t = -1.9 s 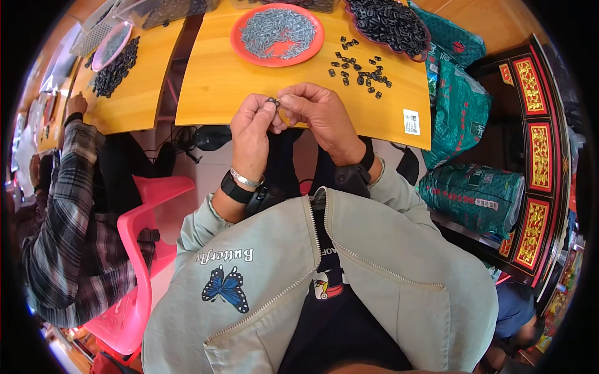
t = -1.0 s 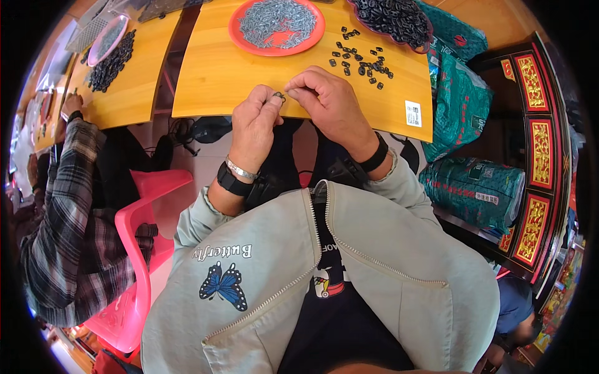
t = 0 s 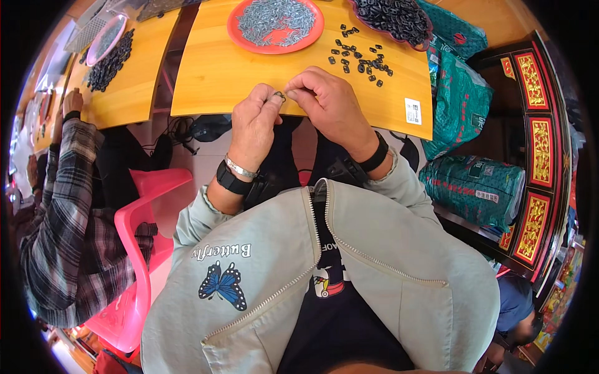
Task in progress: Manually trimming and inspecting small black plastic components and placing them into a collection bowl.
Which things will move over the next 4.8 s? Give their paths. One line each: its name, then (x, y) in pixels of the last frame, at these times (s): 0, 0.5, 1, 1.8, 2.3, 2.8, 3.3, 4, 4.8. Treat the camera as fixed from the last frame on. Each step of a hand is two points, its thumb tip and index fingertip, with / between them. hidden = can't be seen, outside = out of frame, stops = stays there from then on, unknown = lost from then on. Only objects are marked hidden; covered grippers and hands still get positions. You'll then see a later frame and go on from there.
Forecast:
small black plastic insert: (279, 95) (280, 96) (283, 97) (283, 98) (275, 97) (265, 89) (256, 86) (262, 89) (295, 81)
black oval plastic shell: hidden hidden hidden hidden hidden hidden hidden (354, 53) (310, 73)
tiny metal spring: (285, 93) (285, 94) (287, 96) (287, 96) (278, 92) (270, 87) (262, 82) (267, 87) (301, 81)
left hand: (277, 99)/(275, 105) (278, 99)/(276, 105) (282, 101)/(277, 109) (283, 102)/(280, 110) (274, 100)/(277, 111) (262, 89)/(267, 99) (255, 87)/(260, 95) (259, 90)/(265, 98) (290, 82)/(295, 91)
right hand: (294, 93)/(296, 90) (294, 95)/(296, 92) (298, 97)/(298, 93) (295, 95)/(298, 95) (284, 94)/(289, 93) (332, 67)/(329, 62) (353, 60)/(356, 58) (359, 54)/(356, 47) (325, 74)/(311, 68)

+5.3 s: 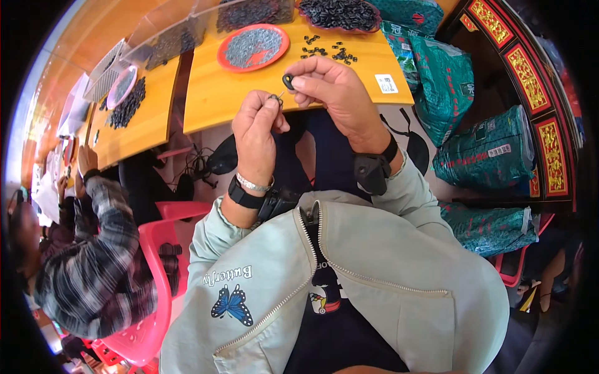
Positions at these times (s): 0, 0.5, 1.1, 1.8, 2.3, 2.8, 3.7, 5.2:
small black plastic insert: (274, 98) (280, 107) (275, 107) (276, 107) (273, 108) (275, 117) (279, 133) (279, 134)
black oval plastic shell: (289, 81) (303, 94) (295, 99) (293, 100) (281, 106) (276, 113) (280, 133) (280, 134)
left hand: (270, 99)/(277, 106) (277, 111)/(281, 117) (273, 113)/(280, 118) (274, 112)/(279, 119) (272, 113)/(278, 119) (270, 119)/(278, 131) (262, 130)/(274, 135) (265, 133)/(279, 139)
right hand: (299, 80)/(288, 75) (310, 94)/(301, 80) (306, 100)/(296, 87) (303, 102)/(293, 90) (293, 113)/(285, 100) (287, 124)/(279, 108) (290, 146)/(278, 127) (278, 147)/(275, 132)

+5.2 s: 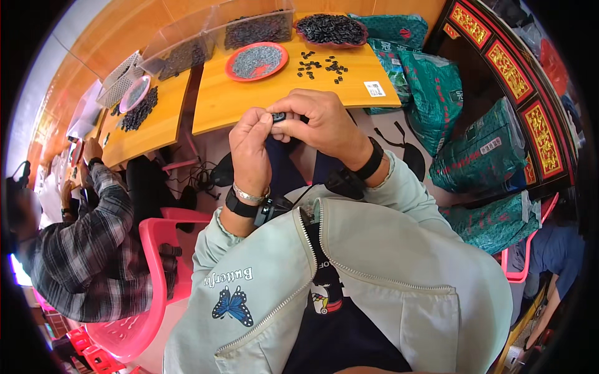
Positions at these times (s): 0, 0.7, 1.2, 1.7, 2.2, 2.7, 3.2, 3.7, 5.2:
small black plastic insert: (278, 117) hidden hidden hidden (265, 109) (256, 104) hidden hidden hidden
black oval plastic shell: (279, 117) (275, 120) (276, 117) (268, 116) (265, 109) (256, 104) (264, 106) hidden hidden
small black plastic insert: (301, 68) (301, 68) (301, 68) (301, 68) (301, 68) (301, 68) (301, 68) hidden (273, 73)
left hand: (266, 115)/(278, 123) (262, 112)/(275, 113) (261, 114)/(267, 113) (255, 116)/(266, 109) (242, 105)/(263, 100) (224, 103)/(251, 94) (230, 102)/(259, 93) (249, 115)/(264, 114) (250, 111)/(261, 111)
right hand: (277, 127)/(275, 115) (278, 125)/(270, 112) (277, 125)/(265, 112) (276, 118)/(264, 106) (275, 112)/(268, 91) (270, 108)/(263, 94) (271, 109)/(264, 100) (262, 17)/(262, 13) (276, 77)/(274, 77)

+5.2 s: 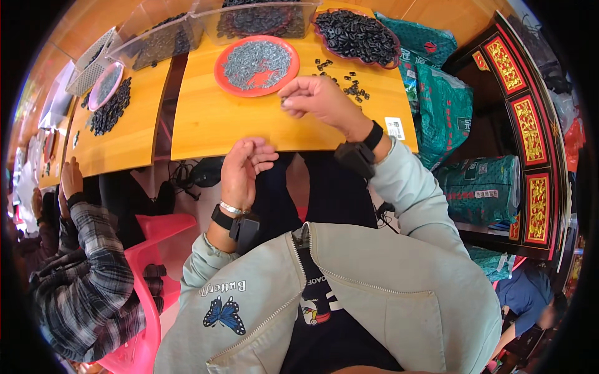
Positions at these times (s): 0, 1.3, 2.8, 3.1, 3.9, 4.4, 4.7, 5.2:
small black plastic insert: (284, 101) (250, 142) (243, 140) (255, 144) (259, 146) (259, 150) (261, 151) (266, 150)
tiny metal spring: hidden hidden (262, 81) (263, 134) (263, 147) (265, 147) stops
left hand: (246, 142)/(261, 142) (246, 142)/(253, 145) (239, 141)/(246, 144) (249, 145)/(256, 148) (256, 149)/(260, 153) (258, 152)/(263, 157) stops
right hand: (286, 102)/(282, 100) (281, 73)/(281, 68) (268, 78)/(263, 76) (273, 124)/(269, 123) (266, 140)/(263, 141) (268, 146)/(265, 147) (269, 148)/(268, 148) (277, 154)/(272, 146)

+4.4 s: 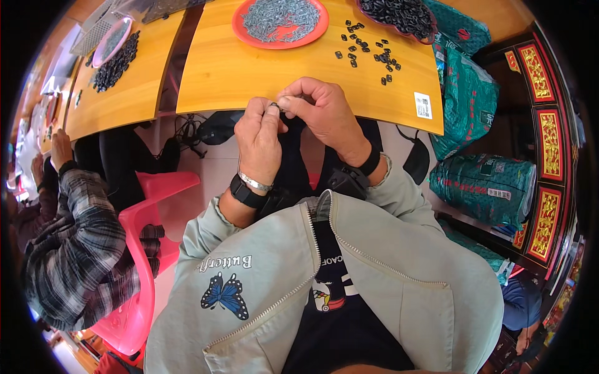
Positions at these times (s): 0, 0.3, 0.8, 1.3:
small black plastic insert: (274, 105) (276, 106) (281, 106) (289, 111)
tiny metal spring: (282, 103) (283, 103) (286, 104) (293, 109)
left hand: (273, 108)/(278, 114) (275, 109)/(280, 115) (277, 107)/(283, 114) (284, 112)/(289, 118)
right hand: (284, 101)/(281, 102) (286, 104)/(284, 105) (294, 111)/(289, 102) (298, 116)/(299, 117)

